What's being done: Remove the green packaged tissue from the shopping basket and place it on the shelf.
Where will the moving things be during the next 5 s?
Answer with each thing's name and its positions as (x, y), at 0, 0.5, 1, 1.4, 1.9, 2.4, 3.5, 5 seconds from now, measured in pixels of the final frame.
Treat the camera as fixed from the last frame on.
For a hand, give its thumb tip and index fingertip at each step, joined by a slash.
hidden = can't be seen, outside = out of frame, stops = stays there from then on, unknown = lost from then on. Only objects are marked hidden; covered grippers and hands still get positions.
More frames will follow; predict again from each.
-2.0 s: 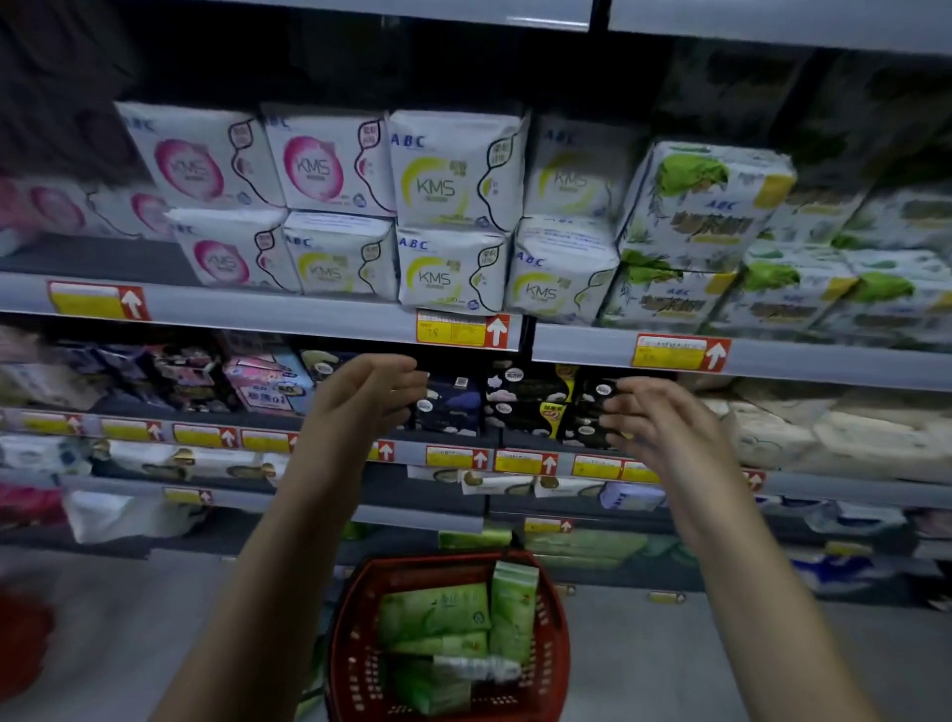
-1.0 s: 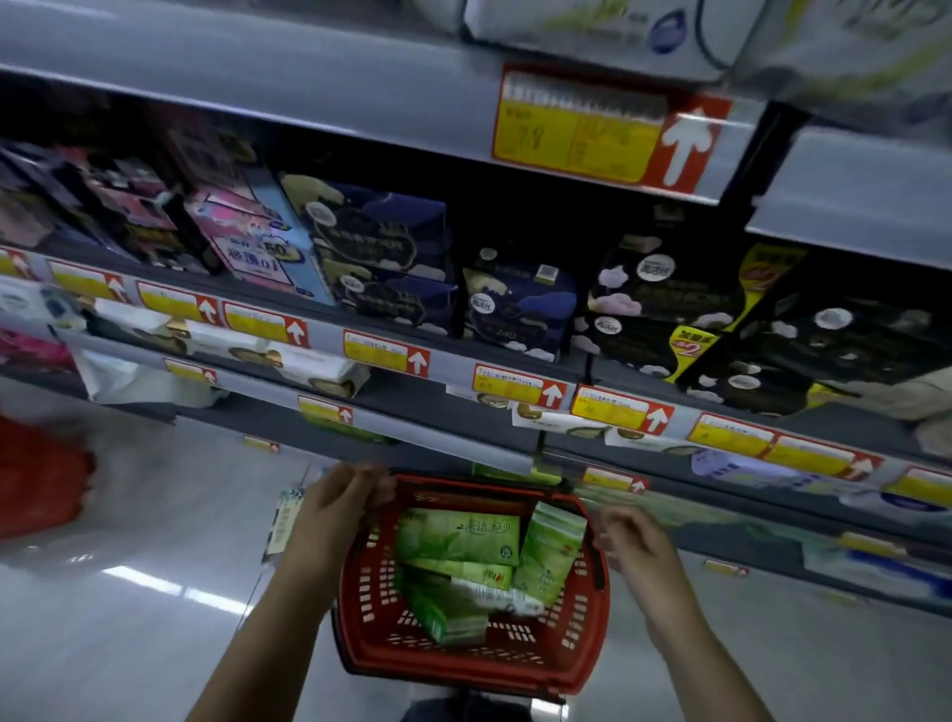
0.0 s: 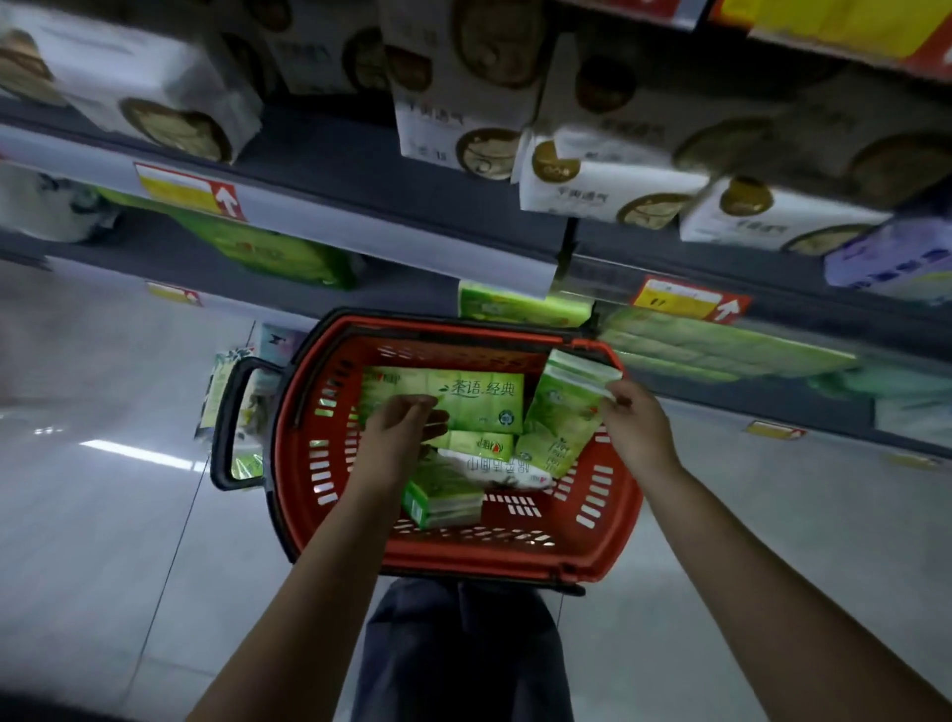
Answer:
green tissue multipack: (565, 414) (563, 412) (561, 429) (569, 463) (576, 447) (638, 330) hidden hidden
left hand: (422, 402)/(440, 403) (400, 398)/(415, 399) (415, 411)/(426, 408) (444, 443)/(442, 427) (471, 439)/(462, 388) (749, 459)/outside unknown
right hand: (601, 400)/(605, 384) (581, 407)/(605, 354) (573, 445)/(589, 401) (574, 493)/(587, 447) (595, 496)/(596, 416) (658, 434)/(672, 173) unknown

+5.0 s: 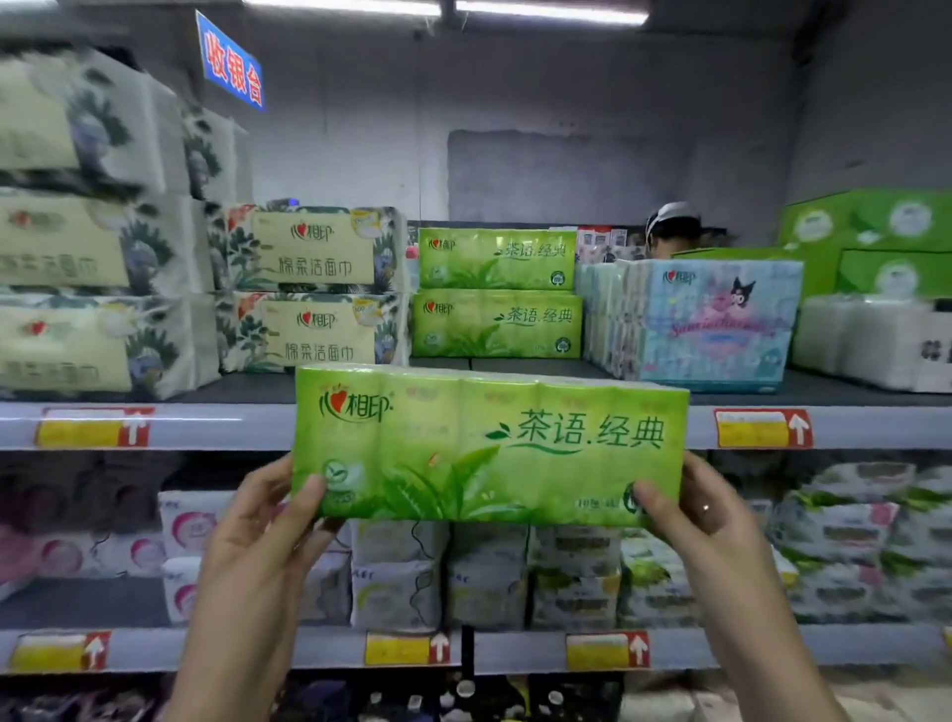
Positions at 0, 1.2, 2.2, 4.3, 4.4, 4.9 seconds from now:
green tissue multipack: (491, 448) (522, 182) (497, 226) (493, 275) (497, 276) (499, 280)
left hand: (320, 483)/(322, 469) (417, 209)/(410, 179) (443, 230)/(404, 225) (436, 270)/(406, 244) (442, 270)/(409, 246) (445, 267)/(424, 254)
right hand: (640, 485)/(639, 438) (603, 199)/(610, 193) (557, 238)/(584, 230) (573, 268)/(585, 241) (573, 271)/(586, 249) (571, 270)/(583, 239)

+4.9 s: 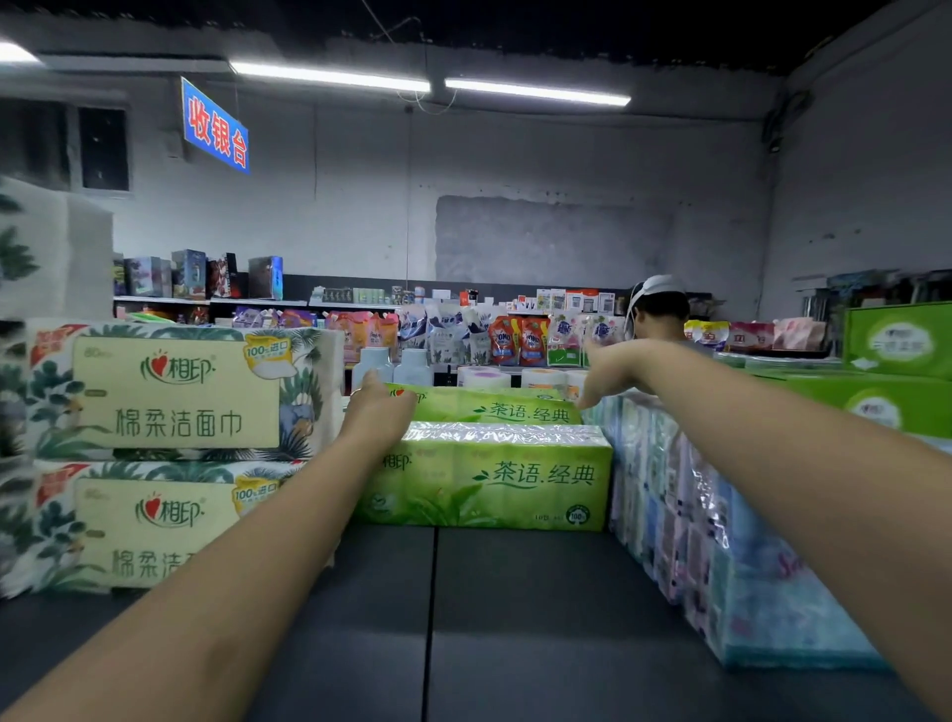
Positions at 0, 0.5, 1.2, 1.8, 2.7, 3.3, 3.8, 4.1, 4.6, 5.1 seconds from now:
green tissue multipack: (482, 408) (480, 407) (486, 407) (485, 408) (475, 383) stops
left hand: (406, 392)/(380, 369) (402, 397)/(381, 369) (456, 421)/(410, 385) (461, 435)/(433, 413) (451, 483)/(435, 417) (451, 459)/(395, 393) (434, 447)/(356, 375) (440, 447)/(355, 371) (461, 354)/(434, 312) (260, 422)/(271, 373)
right hand: (582, 399)/(595, 352) (580, 406)/(587, 335) (567, 398)/(560, 341) (532, 424)/(528, 390) (509, 385)/(515, 357) (516, 386)/(521, 357) (518, 389)/(521, 363) (490, 349)/(509, 332) (514, 270)/(519, 268) (807, 476)/(772, 429)

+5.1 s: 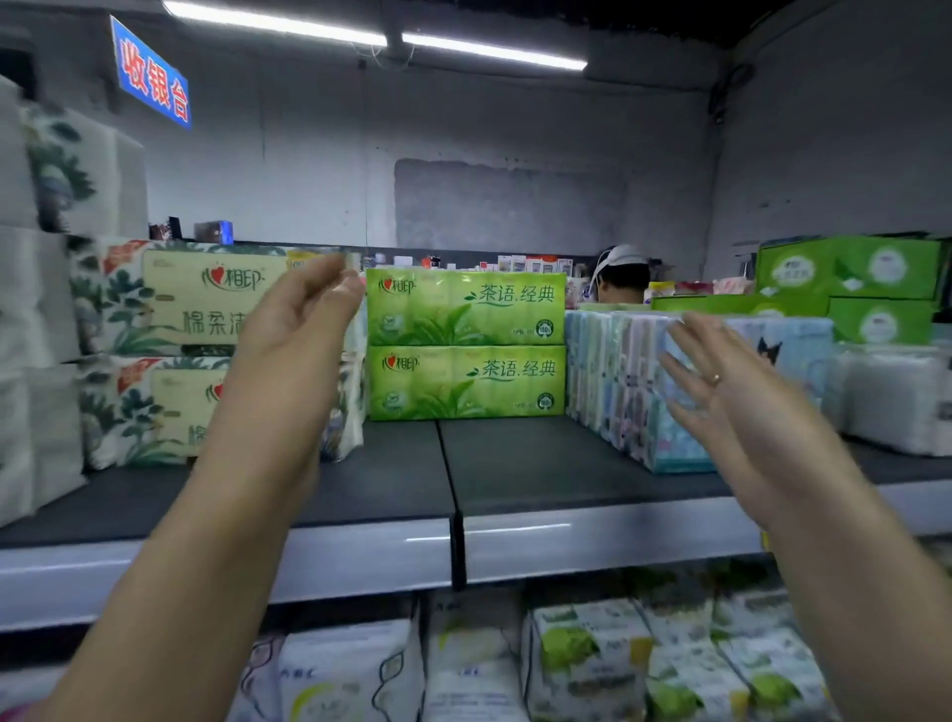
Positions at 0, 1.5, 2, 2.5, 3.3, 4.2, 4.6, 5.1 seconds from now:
right hand: (699, 313)/(685, 300) outside outside outside outside outside outside outside

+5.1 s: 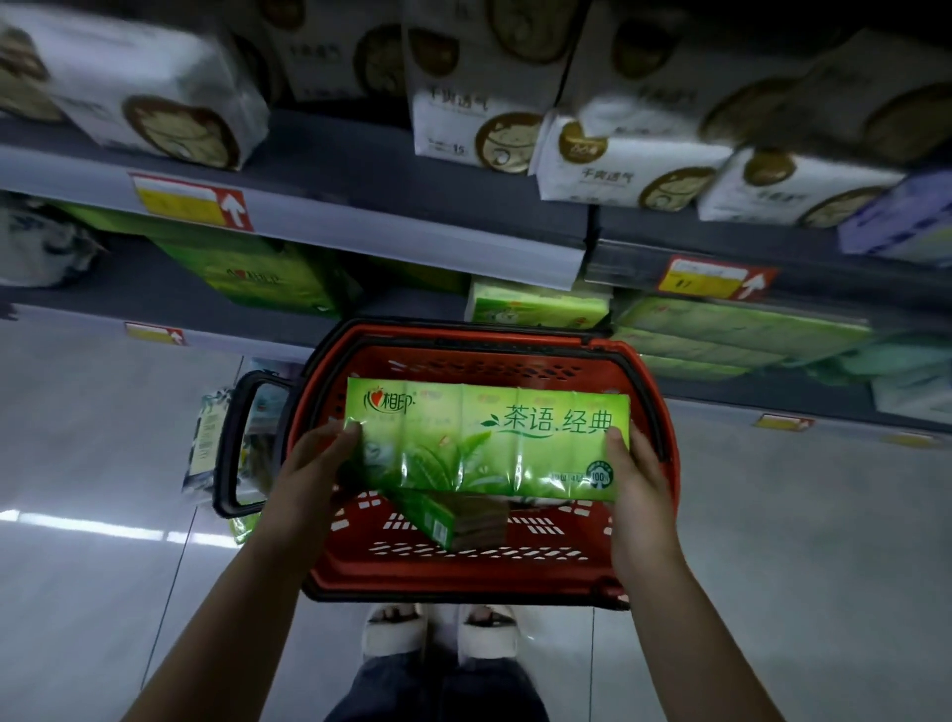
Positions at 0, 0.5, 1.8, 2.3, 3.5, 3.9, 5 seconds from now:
green tissue multipack: (486, 439) (544, 376) hidden hidden hidden hidden hidden
left hand: (355, 425)/(360, 423) (215, 314)/(286, 345) unknown
right hand: (607, 427)/(617, 411) (854, 349)/(829, 318) unknown

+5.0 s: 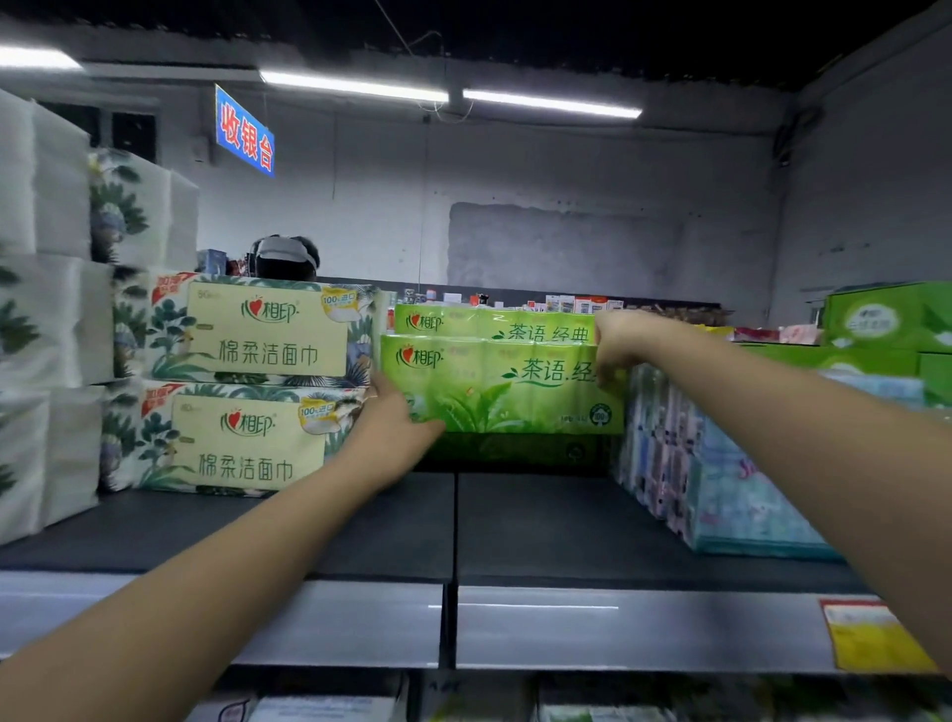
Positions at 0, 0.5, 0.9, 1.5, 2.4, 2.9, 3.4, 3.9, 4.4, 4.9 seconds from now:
green tissue multipack: (501, 386) (499, 419) (496, 430) stops
left hand: (450, 423)/(396, 378) (440, 423)/(396, 401) (433, 452)/(411, 444) (416, 446)/(405, 439) (415, 436)/(404, 387) (368, 392)/(365, 357) (355, 509)/(365, 464) (351, 688)/(372, 629) outside outside
right hand: (595, 386)/(604, 355) (598, 392)/(589, 365) (598, 401)/(582, 368) (596, 396)/(582, 370) (588, 478)/(573, 422) (640, 418)/(647, 353) (710, 517)/(689, 462) (783, 682)/(729, 604) outside outside

